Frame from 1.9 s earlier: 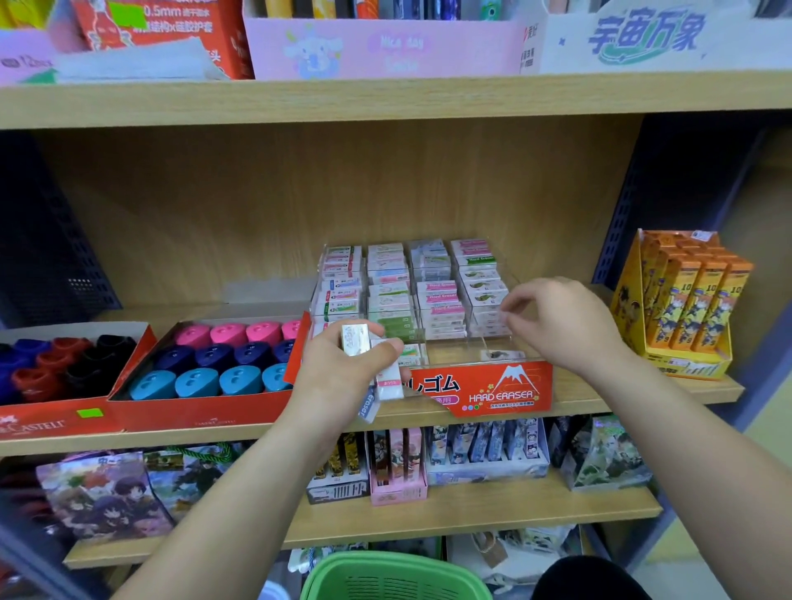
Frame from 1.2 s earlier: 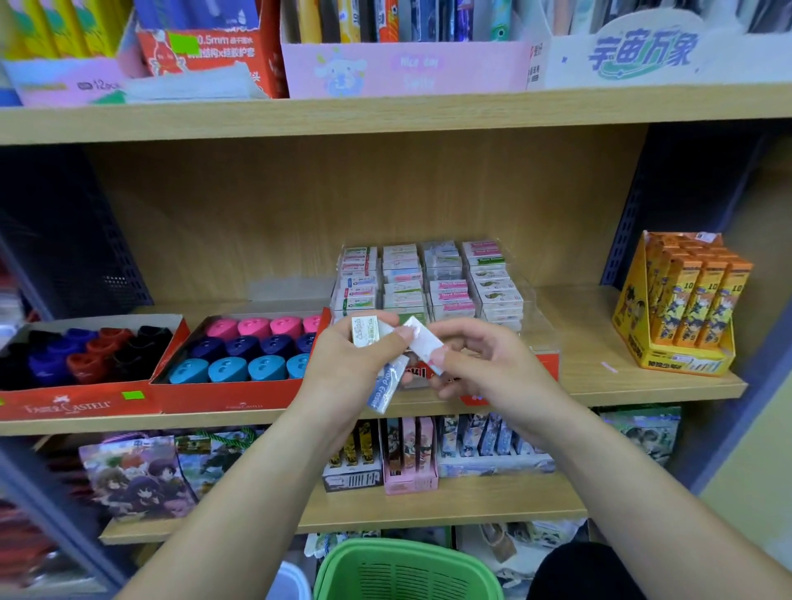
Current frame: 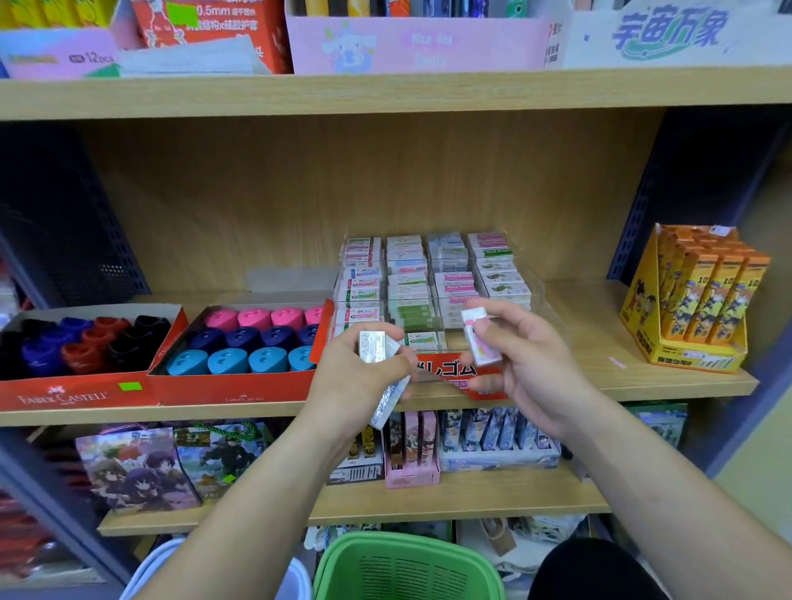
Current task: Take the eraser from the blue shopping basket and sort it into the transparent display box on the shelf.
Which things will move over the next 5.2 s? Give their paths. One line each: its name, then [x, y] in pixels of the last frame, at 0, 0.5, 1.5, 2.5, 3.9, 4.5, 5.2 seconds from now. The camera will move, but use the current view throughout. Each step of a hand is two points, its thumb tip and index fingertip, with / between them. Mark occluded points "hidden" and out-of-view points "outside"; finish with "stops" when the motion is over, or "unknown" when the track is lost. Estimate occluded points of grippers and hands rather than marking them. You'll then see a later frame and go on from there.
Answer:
bunch of wrapped erasers: [382, 369] [320, 362] [310, 343] [330, 363] [343, 346] [335, 351] [343, 350]
pink-label eraser: [481, 336] [422, 322] [448, 278] stops
blue-label eraser: [387, 401] [327, 391] [320, 367] [434, 336] hidden [452, 293] [452, 293]
white eraser with green edge: hidden hidden hidden hidden [357, 341] [355, 346] [390, 358]
left hand: [416, 354]/[405, 336] [348, 346]/[339, 329] [341, 320]/[328, 305] [348, 337]/[353, 341] [387, 352]/[370, 320] [378, 352]/[369, 328] [372, 359]/[364, 328]
right hand: [475, 328]/[464, 309] [437, 313]/[432, 305] [347, 354]/[350, 345] [452, 329]/[432, 319] [373, 334]/[374, 328] [378, 343]/[375, 337] [390, 367]/[379, 346]

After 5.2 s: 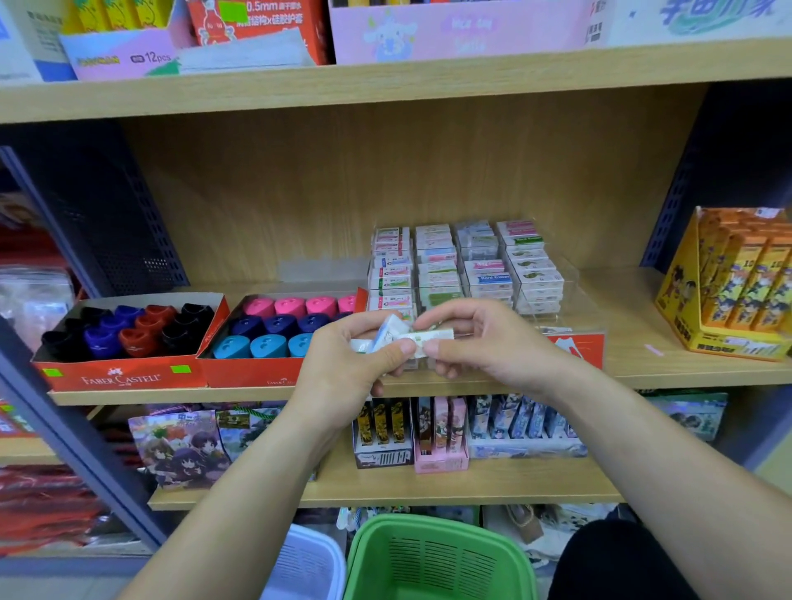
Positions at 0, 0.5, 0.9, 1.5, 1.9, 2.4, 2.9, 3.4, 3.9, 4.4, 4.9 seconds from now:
bunch of wrapped erasers: [381, 334] [365, 322] [360, 304] [356, 304] hidden hidden hidden hidden hidden hidden hidden
white eraser with green edge: [427, 341] [470, 310] [452, 264] [434, 269] hidden hidden hidden hidden hidden hidden hidden
white eraser with blue edge: [390, 330] [371, 319] [365, 301] [371, 301] [396, 308] [419, 305] [453, 288] [435, 266] [435, 268] stops
green-label eraser: hidden hidden hidden [331, 311] [340, 319] [360, 315] [374, 315] [349, 303] [363, 297] [445, 278] [445, 308]
left hand: [410, 342]/[401, 312] [377, 320]/[381, 302] [373, 302]/[373, 288] [370, 314]/[370, 285] [385, 311]/[381, 289] [407, 308]/[403, 310] [405, 316]/[408, 298] [357, 312]/[346, 269] [367, 303]/[372, 280] [382, 307]/[387, 296] [392, 329]/[397, 314]
right hand: [427, 351]/[416, 330] [487, 308]/[475, 294] [466, 260]/[467, 254] [448, 269]/[432, 259] [416, 300]/[406, 287] [433, 302]/[423, 289] [451, 281]/[439, 268] [438, 259]/[432, 260] [381, 285]/[367, 274] [442, 272]/[425, 252] [440, 304]/[438, 301]

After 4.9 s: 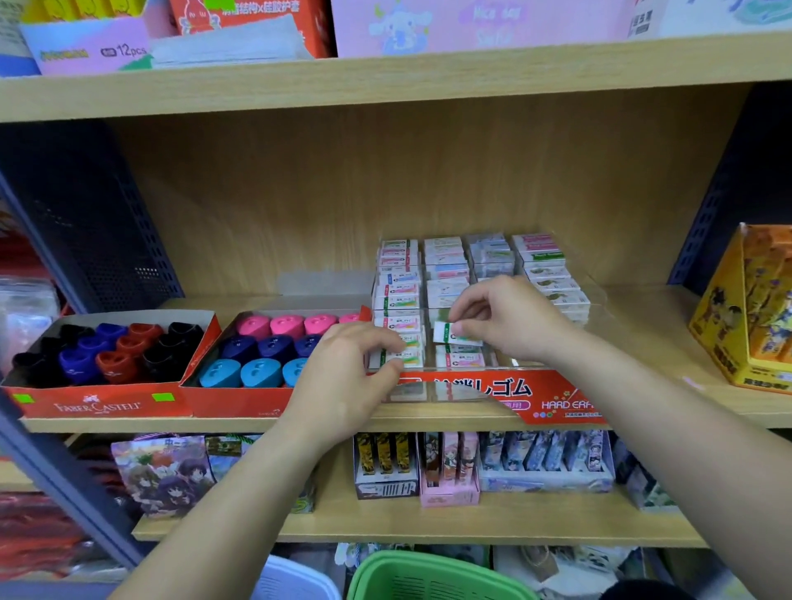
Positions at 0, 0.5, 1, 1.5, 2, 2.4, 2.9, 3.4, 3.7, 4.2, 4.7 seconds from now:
blue shopping basket: [292, 583] [292, 583] [292, 583] [292, 583] outside outside outside outside outside outside outside
left hand: [398, 357]/[404, 340] [393, 364]/[401, 340] [394, 363]/[404, 333] outside outside outside outside outside outside outside outside
right hand: [451, 328]/[450, 325] [454, 329]/[444, 329] [455, 331]/[448, 330] outside outside outside outside outside outside outside outside

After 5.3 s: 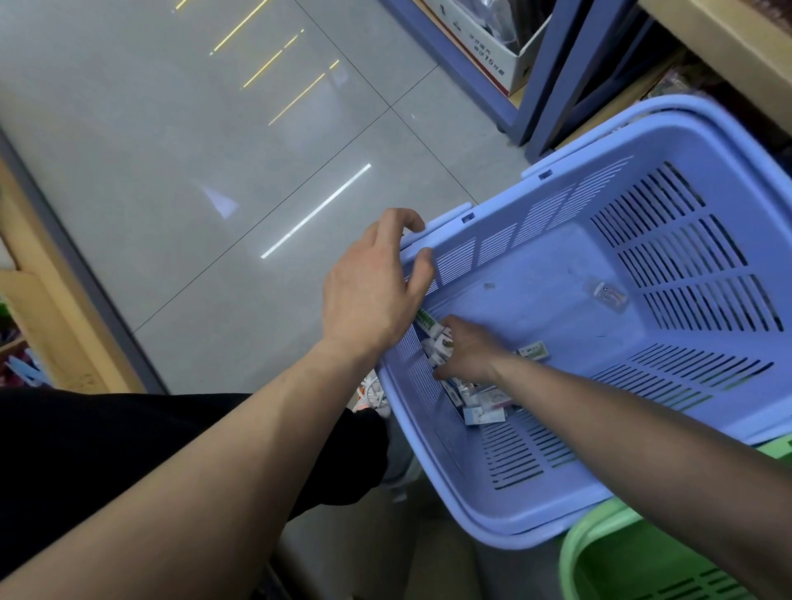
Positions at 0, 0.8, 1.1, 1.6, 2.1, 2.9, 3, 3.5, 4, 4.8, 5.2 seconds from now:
blue shopping basket: [579, 318] [589, 323] [584, 339] [574, 357] stops
handful of wrapped erasers: [437, 341] [453, 322] [576, 314] hidden outside outside outside outside outside outside hidden
left hand: [422, 247]/[412, 226] [422, 244]/[412, 223] [437, 254]/[425, 222] unknown
right hand: [434, 376]/[439, 328] [441, 338]/[440, 307] [556, 315]/[560, 288] unknown

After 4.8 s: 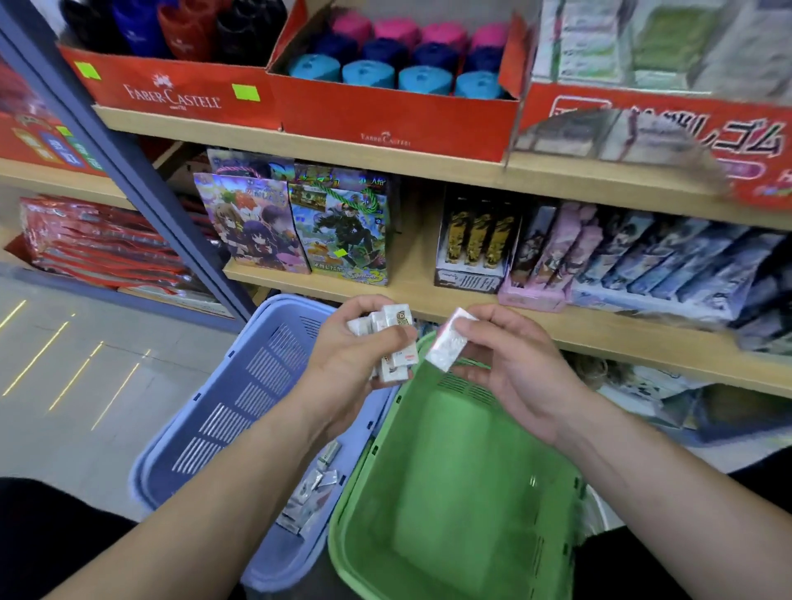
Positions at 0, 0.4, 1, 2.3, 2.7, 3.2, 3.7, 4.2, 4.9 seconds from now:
handful of wrapped erasers: [387, 340] [447, 342] [516, 258] outside outside outside outside outside outside
white eraser with pink edge: [450, 339] [518, 339] [616, 262] outside outside outside outside hidden hidden
left hand: [412, 334]/[398, 311] [478, 341]/[461, 312] [568, 278]/[544, 222] outside outside outside outside outside outside
right hand: [453, 329]/[452, 323] [544, 323]/[516, 314] [638, 271]/[661, 237] outside outside outside outside outside outside

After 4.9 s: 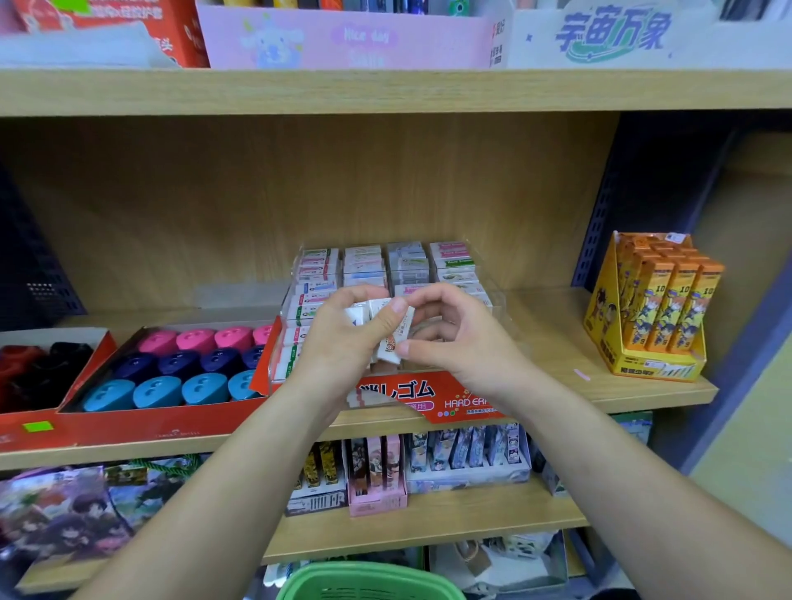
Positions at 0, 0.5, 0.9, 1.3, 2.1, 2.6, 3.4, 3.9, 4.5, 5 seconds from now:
handful of wrapped erasers: [375, 324] [370, 323] [359, 325] [358, 326] [368, 328] [354, 322] [352, 315] [359, 321] [349, 322] [347, 320]
white eraser with orange picture: [396, 335] [434, 318] [476, 327] [474, 343] [468, 350] hidden hidden hidden hidden hidden
white eraser with orange picture: hidden hidden hidden hidden [391, 334] [409, 333] [477, 344] [477, 345] [476, 345] hidden
white eraser with dark picture: hidden hidden hidden hidden hidden hidden [361, 310] [393, 321] [486, 301] [484, 338]
left hand: [422, 286]/[398, 285] [399, 309]/[386, 291] [376, 318]/[375, 300] [377, 319]/[376, 301] [402, 331]/[382, 306] [391, 324]/[375, 298] [380, 313]/[353, 299] [412, 336]/[388, 310] [387, 327]/[378, 308] [376, 324]/[371, 308]
right hand: [397, 351]/[404, 310] [448, 318]/[447, 300] [489, 315]/[485, 311] [480, 321]/[476, 319] [442, 294]/[431, 294] [426, 319]/[417, 309] [478, 321]/[483, 318] [400, 317]/[395, 308] [481, 300]/[469, 286] [475, 335]/[466, 333]

